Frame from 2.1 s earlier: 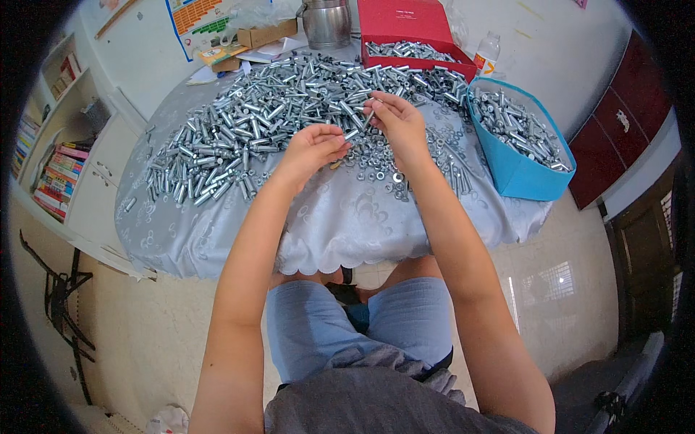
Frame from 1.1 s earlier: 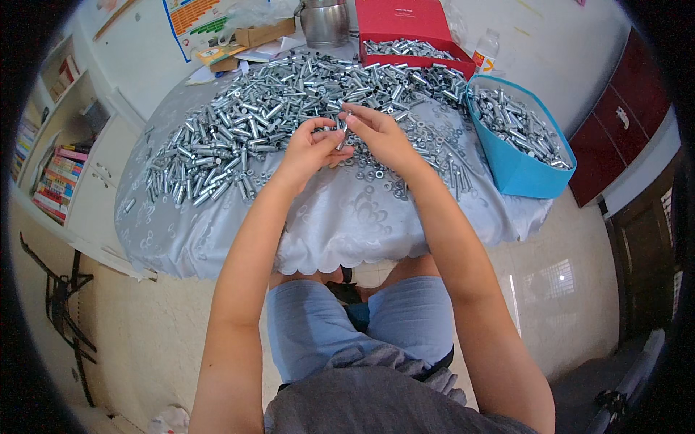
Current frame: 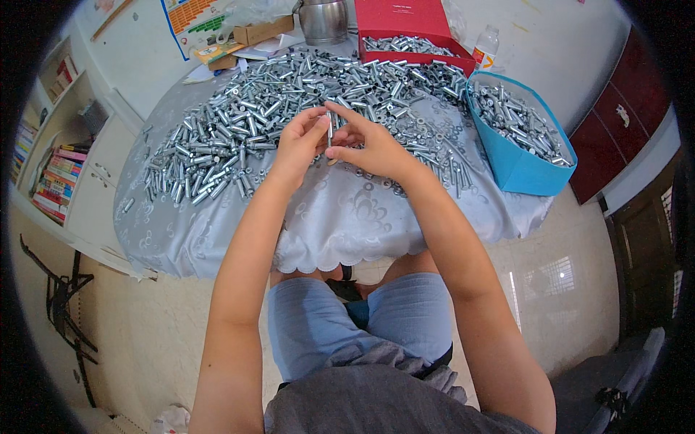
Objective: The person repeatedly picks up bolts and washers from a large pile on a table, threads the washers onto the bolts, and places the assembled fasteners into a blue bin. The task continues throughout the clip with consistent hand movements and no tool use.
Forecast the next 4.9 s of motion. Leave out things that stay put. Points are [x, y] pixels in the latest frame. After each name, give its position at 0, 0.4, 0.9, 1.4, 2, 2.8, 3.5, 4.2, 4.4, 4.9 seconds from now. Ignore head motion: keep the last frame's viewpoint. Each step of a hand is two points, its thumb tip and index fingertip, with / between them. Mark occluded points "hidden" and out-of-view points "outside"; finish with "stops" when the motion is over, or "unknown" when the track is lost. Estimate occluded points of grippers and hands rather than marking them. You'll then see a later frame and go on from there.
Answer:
silver metal sleeve: [330, 126] [330, 127] [335, 123] [302, 117] [305, 117] [330, 129] [331, 130] [313, 118] stops
long silver bolt: [330, 129] [331, 131] [338, 123] [307, 115] [311, 114] [335, 128] [336, 129] [317, 116] stops
flat silver washer: hidden hidden hidden hidden [355, 176] [344, 123] [341, 128] hidden hidden hidden
left hand: [324, 118]/[325, 113] [325, 117]/[325, 111] [328, 114]/[331, 132] [292, 107]/[295, 133] [297, 108]/[299, 132] [322, 114]/[319, 140] [325, 114]/[318, 142] [306, 108]/[306, 133] stops
right hand: [333, 155]/[330, 111] [336, 149]/[334, 121] [347, 120]/[345, 131] [367, 181]/[352, 163] [363, 177]/[357, 168] [347, 127]/[346, 123] [345, 127]/[344, 129] [359, 140]/[353, 135] [364, 156]/[357, 149] [348, 156]/[342, 148]

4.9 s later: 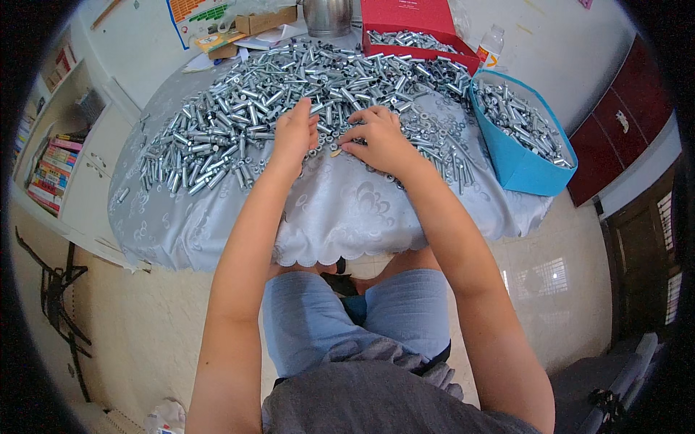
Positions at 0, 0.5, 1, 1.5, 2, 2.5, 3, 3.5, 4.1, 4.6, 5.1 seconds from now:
silver metal sleeve: [315, 109] [317, 111] [330, 120] [329, 119] [324, 116] [333, 122] [314, 109] stops
long silver bolt: [319, 106] [322, 109] [336, 119] [334, 118] [330, 115] [336, 121] [318, 107] stops
small spring washer: [340, 145] [341, 133] [345, 110] [346, 108] [338, 111] [340, 122] hidden hidden hidden hidden hidden
left hand: [308, 98]/[310, 122] [309, 99]/[311, 125] [324, 106]/[318, 131] [325, 105]/[319, 130] [319, 102]/[314, 128] [326, 106]/[328, 133] [306, 100]/[304, 126] stops
right hand: [350, 149]/[344, 141] [345, 137]/[347, 131] [349, 111]/[347, 116] [348, 112]/[347, 112] [345, 120]/[341, 111] [343, 129]/[340, 117] [366, 150]/[356, 145] [367, 157]/[360, 149] [362, 167]/[357, 156] [361, 163]/[357, 154] [356, 158]/[355, 149]

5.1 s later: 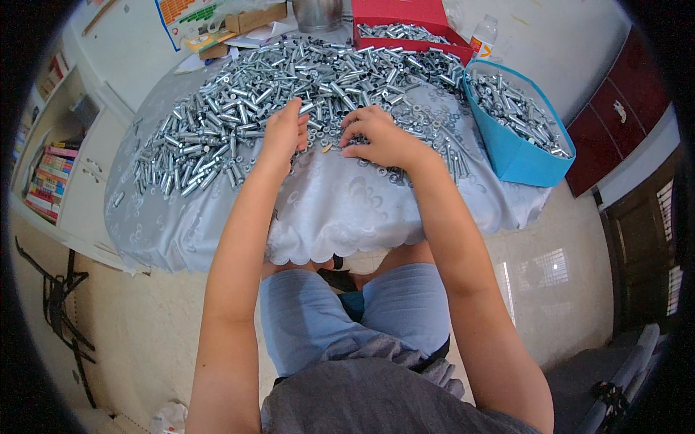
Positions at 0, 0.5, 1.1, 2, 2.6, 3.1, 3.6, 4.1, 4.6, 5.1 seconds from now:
silver metal sleeve: [306, 107] [314, 113] [322, 116] [326, 120] [321, 118] [321, 118] [318, 116] [319, 117] [321, 119] [328, 123]
long silver bolt: [311, 105] [320, 111] [327, 115] [331, 121] [325, 118] [326, 117] [324, 116] [323, 116] [326, 119] [332, 123]
silver hex nut: [343, 149] [338, 105] [335, 111] [340, 118] [333, 117] [335, 116] [333, 116] [332, 115] [335, 118] [340, 122]
left hand: [299, 98]/[297, 123] [308, 99]/[305, 124] [314, 100]/[312, 127] [312, 100]/[318, 130] [312, 101]/[311, 128] [312, 101]/[311, 129] [311, 101]/[311, 128] [310, 100]/[311, 129] [312, 99]/[317, 131] [319, 104]/[320, 133]
right hand: [348, 153]/[346, 144] [339, 114]/[341, 107] [339, 117]/[337, 113] [339, 115]/[342, 117] [335, 119]/[337, 121] stops

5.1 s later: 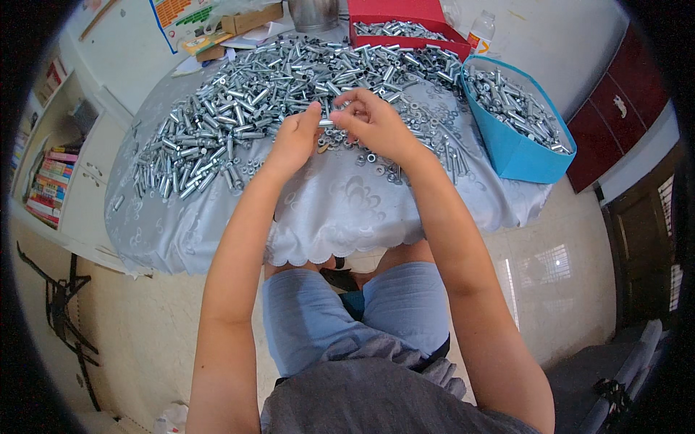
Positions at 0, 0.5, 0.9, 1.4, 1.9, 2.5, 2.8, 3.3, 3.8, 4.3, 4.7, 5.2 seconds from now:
silver metal sleeve: [325, 123] [322, 120] [322, 120] [321, 120] [320, 121] [340, 146] hidden hidden hidden hidden hidden hidden
long silver bolt: [329, 123] [326, 120] [327, 119] [327, 119] [326, 121] [343, 148] hidden hidden hidden hidden hidden hidden
silver hex nut: [337, 122] [335, 119] [335, 119] [333, 119] [334, 120] [348, 150] hidden hidden hidden hidden hidden hidden
silver metal sleeve: hidden hidden hidden hidden hidden hidden hidden hidden hidden [305, 125] [305, 123] [294, 113]
left hand: [316, 103]/[317, 132] [313, 101]/[312, 130] [314, 101]/[314, 132] [313, 101]/[313, 130] [311, 101]/[313, 130] [344, 127]/[329, 152] [231, 90]/[287, 86] [239, 86]/[291, 93] [309, 123]/[307, 111] [294, 128]/[302, 119] [294, 126]/[300, 119] [296, 116]/[297, 110]
right hand: [334, 121]/[335, 116] [332, 125]/[339, 127] [331, 127]/[338, 128] [331, 129]/[337, 120] [332, 130]/[337, 127] [361, 88]/[356, 101] [384, 69]/[370, 85] [396, 68]/[384, 81] [410, 75]/[403, 77] [400, 81]/[397, 84] [365, 102]/[362, 99] [376, 103]/[383, 97]

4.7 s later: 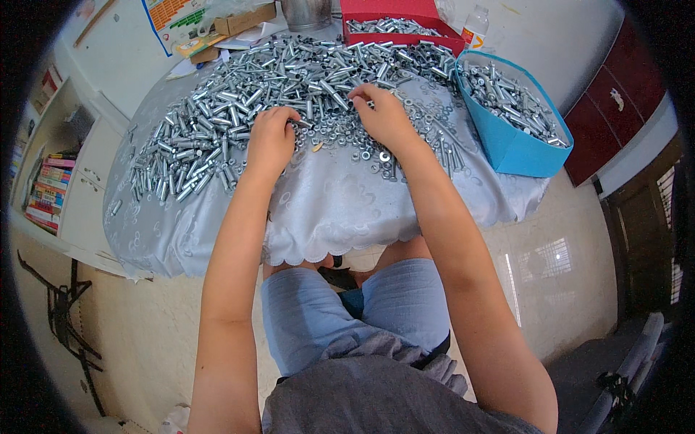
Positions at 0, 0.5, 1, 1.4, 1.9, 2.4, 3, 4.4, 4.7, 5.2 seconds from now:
silver metal sleeve: [299, 123] [288, 113] [290, 113] [289, 113] [290, 114] [290, 113] [291, 112] [289, 110] [290, 110] [300, 103]
bunch of long silver bolts: [444, 155] [444, 155] [444, 155] [444, 155] [444, 155] [411, 151] [406, 121] [392, 104] [379, 117] hidden
long silver bolt: hidden hidden hidden hidden hidden hidden hidden hidden [385, 79] [369, 78]
left hand: [288, 126]/[294, 118] [289, 115]/[291, 110] [290, 115]/[290, 109] [290, 115]/[289, 109] [290, 116]/[289, 111] [291, 116]/[292, 110] [292, 114]/[291, 109] [291, 111]/[290, 105] stops
right hand: [358, 100]/[355, 97] [370, 101]/[377, 94] [381, 108]/[412, 101] [378, 109]/[409, 102] [421, 78]/[424, 73] [390, 177]/[437, 125] [404, 137]/[414, 112] [387, 72]/[385, 78] [380, 80]/[379, 79] [369, 84]/[371, 80]

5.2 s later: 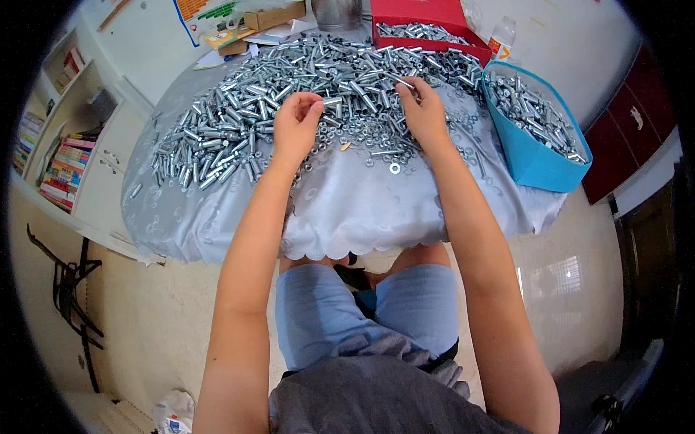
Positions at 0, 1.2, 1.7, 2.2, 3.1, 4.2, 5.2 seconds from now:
silver metal sleeve: [330, 101] [332, 100] [354, 101] [348, 104] [351, 106] hidden hidden
long silver bolt: [400, 81] [368, 99] [361, 95] [354, 102] [356, 106] hidden hidden
left hand: [321, 104]/[320, 101] [337, 111]/[331, 88] [355, 124]/[351, 89] [355, 125]/[345, 84] [345, 99]/[346, 104] [315, 90]/[316, 118] [316, 90]/[318, 119]
right hand: [399, 87]/[401, 84] [371, 101]/[370, 95] [365, 103]/[365, 95] [358, 116]/[359, 102] [361, 111]/[359, 113] [362, 143]/[355, 136] [365, 146]/[364, 138]

